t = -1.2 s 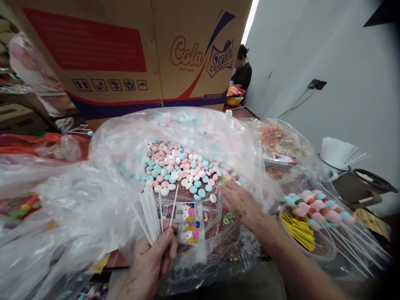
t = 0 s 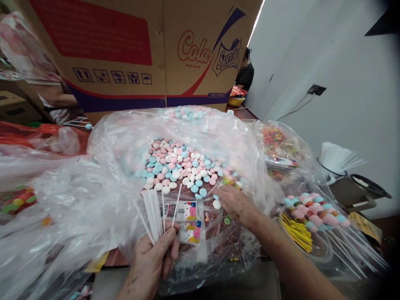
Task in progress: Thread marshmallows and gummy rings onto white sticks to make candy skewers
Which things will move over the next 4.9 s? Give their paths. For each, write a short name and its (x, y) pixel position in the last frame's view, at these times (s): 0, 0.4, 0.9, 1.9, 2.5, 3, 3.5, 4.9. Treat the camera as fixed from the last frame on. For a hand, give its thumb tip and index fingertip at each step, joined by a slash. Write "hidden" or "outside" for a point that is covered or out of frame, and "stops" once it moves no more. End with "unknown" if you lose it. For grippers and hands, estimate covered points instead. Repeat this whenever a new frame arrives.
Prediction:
bundle of white sticks: (152, 214) (152, 214) (154, 215) (165, 211) (184, 221) (185, 221) (185, 221) (172, 218)
single white skewer stick: (177, 204) (177, 204) (177, 205) (185, 209) (198, 214) (199, 216) (196, 217) (187, 217)
pink and white marshmallow: (217, 204) (217, 204) (219, 204) (213, 182) (213, 191) (210, 200) (207, 199) (191, 211)
left hand: (176, 224)/(179, 230) (176, 226)/(179, 232) (174, 226)/(178, 232) (180, 226)/(184, 233) (188, 233)/(189, 253) (188, 235)/(192, 246) (188, 234)/(192, 244) (185, 232)/(185, 232)
right hand: (220, 197)/(213, 199) (223, 194)/(221, 199) (222, 202)/(218, 202) (214, 185)/(209, 185) (213, 188)/(209, 184) (211, 194)/(206, 188) (206, 197)/(201, 189) (235, 193)/(230, 197)

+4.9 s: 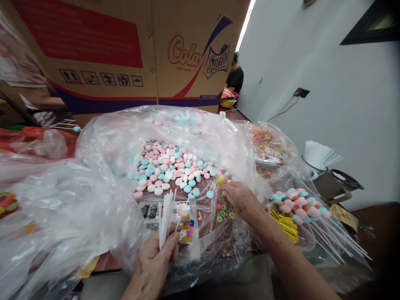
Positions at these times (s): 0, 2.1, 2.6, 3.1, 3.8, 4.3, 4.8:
bundle of white sticks: (166, 218) hidden (171, 219) (175, 221) (179, 221) (180, 221) (165, 220)
single white skewer stick: (181, 217) hidden (185, 216) (189, 217) (192, 217) (192, 222) (182, 217)
pink and white marshmallow: (183, 209) hidden (188, 211) (191, 213) (194, 215) (193, 219) (184, 213)
green gummy ring: hidden hidden hidden (212, 194) (204, 196) (196, 211) (188, 204)
right hand: (228, 192)/(223, 196) (224, 196)/(218, 198) (223, 196)/(218, 199) (212, 196)/(210, 194) (204, 199)/(204, 192) (197, 217)/(194, 211) (205, 187)/(201, 189)

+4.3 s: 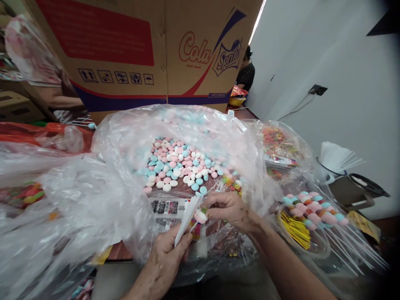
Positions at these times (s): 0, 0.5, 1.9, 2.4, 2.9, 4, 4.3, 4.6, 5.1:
bundle of white sticks: (187, 218) (173, 216) (174, 215) (178, 216) (182, 216) (179, 216) (177, 216) stops
single white skewer stick: (199, 220) (190, 214) (190, 213) (192, 213) (194, 214) (190, 216) stops
pink and white marshmallow: (201, 217) (191, 210) (192, 209) (194, 210) (196, 210) (191, 213) (187, 215) stops
green gummy ring: (204, 209) (195, 202) (195, 200) (198, 202) (200, 203) (192, 208) (188, 210) (193, 210) (192, 209)
blue marshmallow: hidden hidden (207, 192) (208, 188) (206, 190) (194, 204) (190, 207) (196, 204) (195, 202)
left hand: (190, 233)/(192, 246) (186, 229)/(187, 230) (185, 228)/(186, 231) unknown
right hand: (205, 215)/(202, 209) (212, 186)/(208, 188) (213, 196)/(206, 198) (210, 187)/(206, 183) (207, 189)/(203, 184) (200, 207)/(189, 198) (195, 210)/(183, 202) (231, 188)/(223, 184) (238, 196)/(233, 197)

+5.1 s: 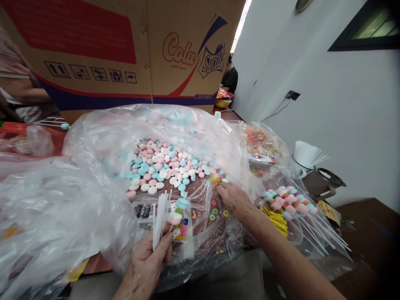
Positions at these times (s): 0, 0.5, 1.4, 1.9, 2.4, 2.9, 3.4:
bundle of white sticks: (160, 219) (160, 219) (168, 222) (172, 224) stops
single white skewer stick: (174, 218) (176, 219) (180, 220) (183, 222) stops
pink and white marshmallow: (174, 218) (176, 218) (180, 220) (182, 223) stops
green gummy ring: (179, 211) (179, 211) (185, 214) (187, 216) stops
blue marshmallow: (182, 203) (183, 204) (188, 207) (191, 209) stops
green gummy ring: (212, 217) (212, 217) (214, 199) (200, 196) (197, 202) (198, 201) (197, 205)
left hand: (173, 231)/(174, 226) (176, 233)/(174, 226) (177, 234)/(181, 229) (176, 235)/(180, 247) (177, 235)/(180, 249) (177, 236)/(181, 244) (178, 237)/(181, 250)
right hand: (224, 195)/(219, 195) (221, 214)/(216, 220) (212, 204)/(208, 205) (200, 198)/(199, 194) (199, 205)/(194, 201) (197, 202)/(195, 196) (197, 207)/(195, 204)

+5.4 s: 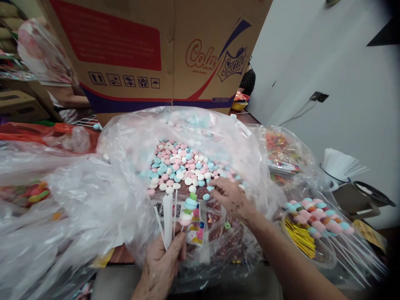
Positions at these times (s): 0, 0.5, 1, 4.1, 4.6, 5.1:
single white skewer stick: hidden (186, 216) hidden (192, 221) (339, 202) (340, 217)
pink and white marshmallow: hidden (185, 219) hidden (190, 227) hidden hidden
green gummy ring: hidden (188, 212) hidden (193, 219) hidden hidden
blue marshmallow: hidden (191, 204) hidden (195, 212) (330, 190) hidden
green gummy ring: hidden (194, 197) hidden (197, 204) (326, 184) hidden
blue marshmallow: (206, 197) (205, 198) (214, 191) (199, 198) (322, 178) (327, 202)
right hand: (212, 190)/(206, 189) (212, 198)/(206, 202) (211, 193)/(210, 192) (191, 219)/(189, 204) (325, 191)/(317, 184) (316, 198)/(309, 199)

